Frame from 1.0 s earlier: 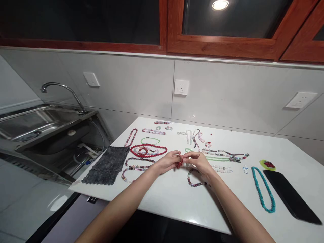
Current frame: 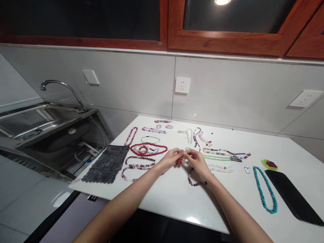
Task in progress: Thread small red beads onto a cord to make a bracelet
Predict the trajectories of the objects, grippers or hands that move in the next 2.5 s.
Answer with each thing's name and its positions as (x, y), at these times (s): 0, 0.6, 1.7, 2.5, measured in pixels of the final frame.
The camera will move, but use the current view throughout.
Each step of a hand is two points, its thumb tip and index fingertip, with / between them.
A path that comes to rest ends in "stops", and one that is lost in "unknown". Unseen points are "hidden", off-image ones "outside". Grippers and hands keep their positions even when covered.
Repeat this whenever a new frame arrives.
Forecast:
left hand: (184, 152)/(184, 156) (186, 153)/(186, 153) (184, 151)/(184, 152) (182, 157)/(179, 148)

